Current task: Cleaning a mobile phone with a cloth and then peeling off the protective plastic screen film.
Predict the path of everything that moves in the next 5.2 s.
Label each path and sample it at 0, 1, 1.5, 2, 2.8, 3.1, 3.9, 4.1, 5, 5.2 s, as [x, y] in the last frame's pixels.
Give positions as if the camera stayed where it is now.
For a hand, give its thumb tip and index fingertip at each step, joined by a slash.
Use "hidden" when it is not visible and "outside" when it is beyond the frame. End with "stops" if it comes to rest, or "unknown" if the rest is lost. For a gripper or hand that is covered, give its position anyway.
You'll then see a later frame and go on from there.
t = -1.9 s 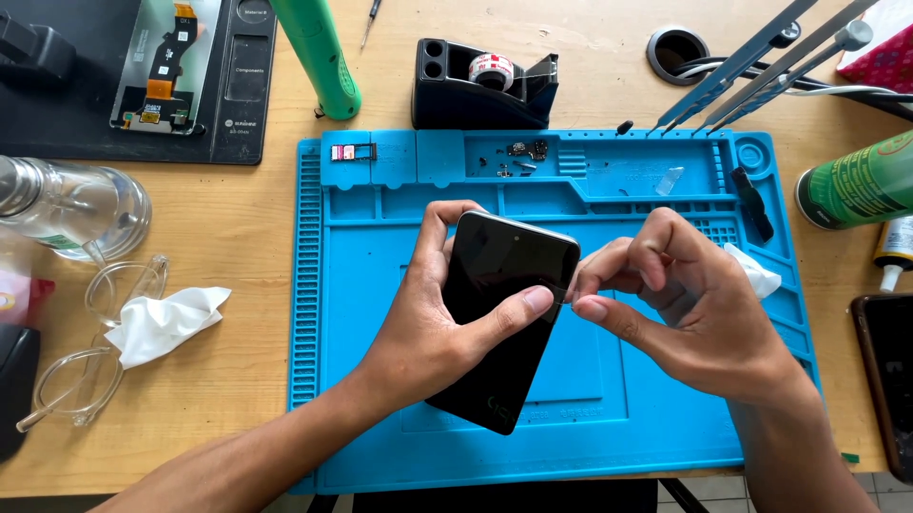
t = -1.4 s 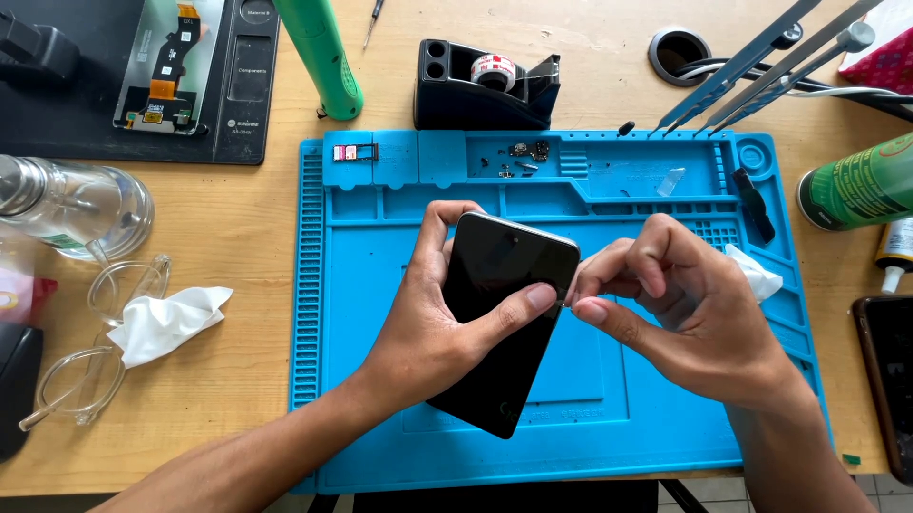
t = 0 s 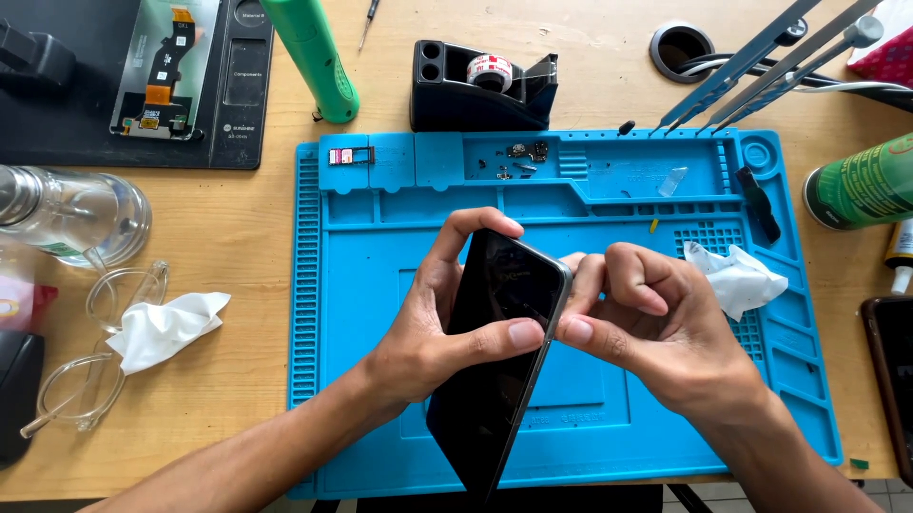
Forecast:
black smartphone: [496, 359] [499, 366] [501, 369] [501, 370] [503, 370] [502, 369] [501, 368] [504, 367] [458, 275] [490, 263]
left hand: [532, 328]/[513, 234] [530, 347]/[522, 256] [535, 344]/[528, 253] [536, 340]/[530, 256] [543, 338]/[535, 259] [541, 336]/[534, 255] [538, 333]/[534, 254] [537, 334]/[528, 248] [460, 225]/[404, 166] [449, 239]/[415, 170]
right hand: [567, 319]/[653, 316] [557, 339]/[640, 332] [563, 340]/[639, 342] [561, 342]/[633, 350] [557, 339]/[626, 334] [555, 340]/[625, 335] [557, 329]/[622, 333] [562, 339]/[619, 324] [550, 324]/[479, 275] [591, 273]/[498, 251]

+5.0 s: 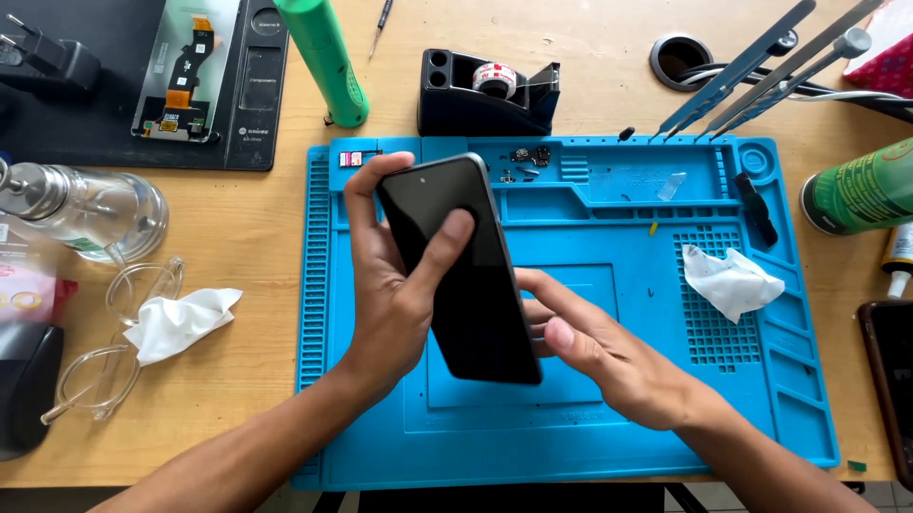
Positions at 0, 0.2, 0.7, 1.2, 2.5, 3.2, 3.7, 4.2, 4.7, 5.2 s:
black smartphone: [462, 271] [493, 261] [548, 274] [533, 330] [448, 217] [476, 235] [468, 225] [468, 226] [471, 228] [492, 262]
clear tape strip: hidden hidden hidden hidden hidden hidden [538, 71] [562, 66] [562, 79] [579, 96]
left hand: [464, 224]/[412, 167] [454, 237]/[422, 172] [467, 245]/[479, 184] [437, 227]/[576, 305] [362, 190]/[493, 167] [432, 223]/[506, 183] [423, 216]/[493, 172] [420, 216]/[494, 174] [425, 218]/[497, 174] [455, 249]/[511, 236]
right hand: [549, 317]/[483, 274] [589, 270]/[500, 251] [703, 234]/[582, 291] [659, 262]/[567, 308] [535, 39]/[542, 37] [527, 68]/[534, 87] [553, 60]/[556, 73] [570, 57]/[569, 68] [569, 73]/[572, 74] [606, 96]/[611, 14]

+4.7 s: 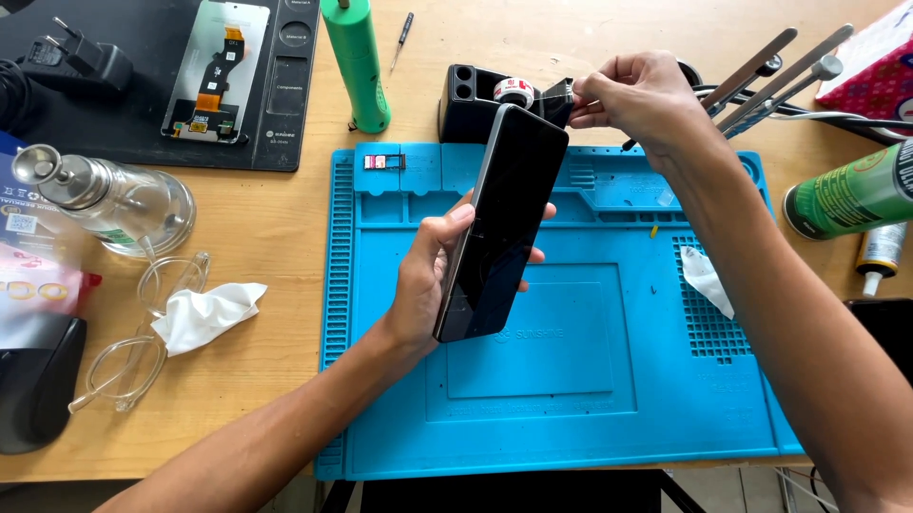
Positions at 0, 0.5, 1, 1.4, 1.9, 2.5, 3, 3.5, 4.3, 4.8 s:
black smartphone: [501, 224] [525, 252] [555, 311] [477, 210] [444, 211] [491, 183] [511, 181] [521, 190] [524, 195] [519, 197]
clear tape strip: hidden hidden hidden hidden [442, 129] [503, 126] [560, 124] [572, 140] [576, 147] [567, 150]
clear tape strip: [573, 94] [592, 109] [616, 128] [640, 148] [627, 157] [589, 223] [560, 274] [552, 272] stops
left hand: [462, 212]/[522, 176] [494, 238]/[540, 230] [483, 223]/[552, 277] [531, 280]/[475, 143] [395, 165]/[462, 149] [494, 227]/[468, 166] [529, 263]/[472, 148] [541, 274]/[484, 163] [546, 276]/[484, 167] [543, 273]/[472, 171]
right hand: [580, 89]/[582, 90] [637, 102]/[643, 33] [644, 191]/[666, 90] [616, 211]/[644, 140] [553, 272]/[622, 167] [607, 264]/[592, 264] [575, 280]/[562, 280] [569, 280]/[557, 281] [565, 282]/[556, 281] [566, 279]/[562, 286]

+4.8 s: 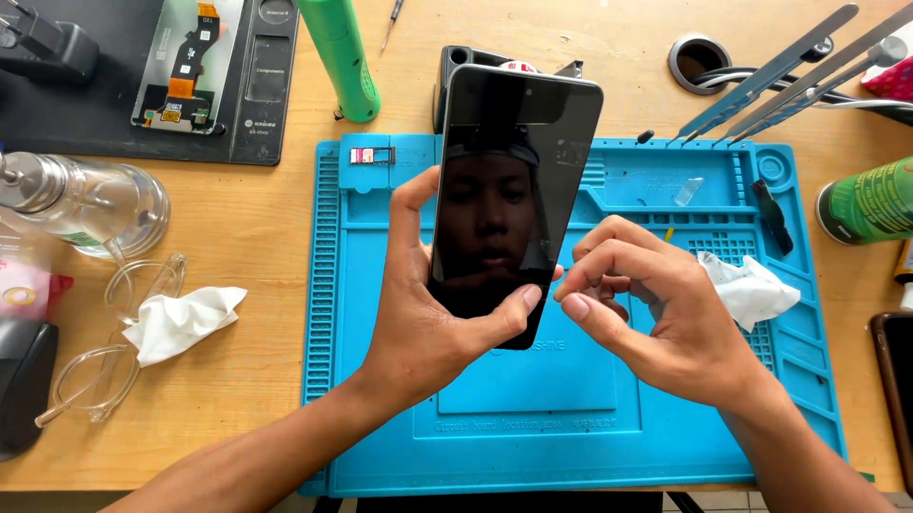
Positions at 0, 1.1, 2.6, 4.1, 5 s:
black smartphone: [514, 205] [514, 222] [530, 251] [525, 242] [503, 215]
clear tape strip: [569, 152] [572, 160] [585, 184] [578, 176] [557, 147]
clear tape strip: [549, 288] [552, 267] [550, 297] [545, 272] [545, 239]
left hand: [538, 293]/[461, 174] [547, 314]/[482, 174] [549, 345]/[480, 140] [548, 317]/[488, 140] [539, 277]/[431, 124]
right hand: [566, 295]/[562, 303] [563, 303]/[568, 322] [550, 344]/[544, 345] [541, 315]/[541, 308] [567, 251]/[566, 224]

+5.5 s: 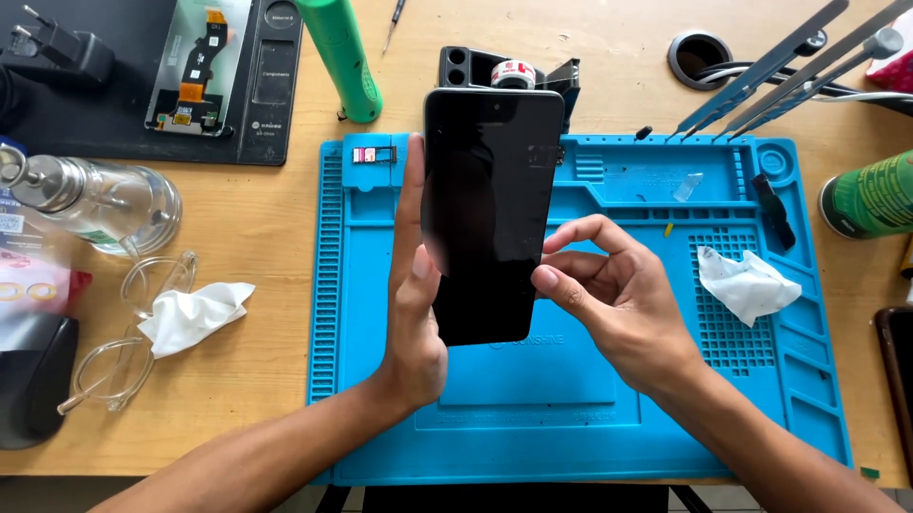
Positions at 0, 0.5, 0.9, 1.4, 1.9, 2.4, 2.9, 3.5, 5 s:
black smartphone: [489, 215] [473, 208] [491, 223] [504, 229] [397, 147] [386, 167] [417, 161] [404, 156] [402, 148]
clear tape strip: [542, 155] [542, 161] [541, 166] [477, 105] [419, 49] [435, 58] [453, 69] [438, 59] [414, 47]
clear tape strip: hidden hidden hidden hidden hidden hidden [455, 208] [443, 193] hidden
left hand: [423, 247]/[414, 152] [397, 236]/[392, 140] [433, 268]/[415, 157] [455, 274]/[430, 156] [290, 154]/[370, 108] [311, 225]/[341, 76] [470, 268]/[354, 68] [445, 249]/[344, 67] [337, 201]/[324, 79]
right hand: [540, 278]/[549, 253] [559, 277]/[563, 224] [537, 295]/[581, 254] [535, 296]/[590, 276] [655, 32]/[623, 44] [546, 67]/[554, 70] [555, 76]/[561, 83] [595, 61]/[583, 78] [595, 99]/[625, 28]

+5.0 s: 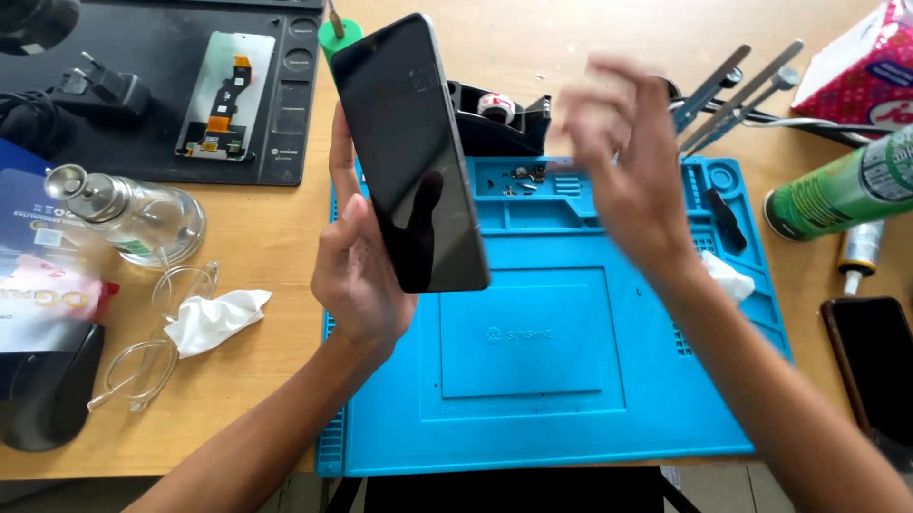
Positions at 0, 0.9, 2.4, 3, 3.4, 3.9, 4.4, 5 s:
black smartphone: [412, 157] [482, 192] [464, 177] [435, 158] [446, 164] [477, 201] [507, 194] [521, 198]
clear tape strip: [424, 77] [473, 114] [445, 98] [406, 84] [450, 95] [517, 138] [556, 143] [572, 153]
clear tape strip: hidden [536, 194] [511, 181] [507, 203] [504, 217] [508, 274] [534, 263] [543, 274]
clear tape strip: hidden [605, 151] [590, 207] [554, 246] [561, 256] [534, 324] [540, 313] [543, 314]
left hand: [363, 196]/[347, 103] [496, 252]/[487, 179] [505, 249]/[457, 151] [504, 247]/[428, 155] [501, 242]/[450, 167] [464, 216]/[454, 186] [527, 276]/[463, 132] [540, 305]/[470, 132]
right hand: [568, 117]/[588, 63] [582, 236]/[599, 148] [616, 225]/[607, 222] [572, 269]/[564, 249] [580, 275]/[605, 238] [559, 330]/[612, 281] [563, 320]/[616, 274] [561, 322]/[615, 278]

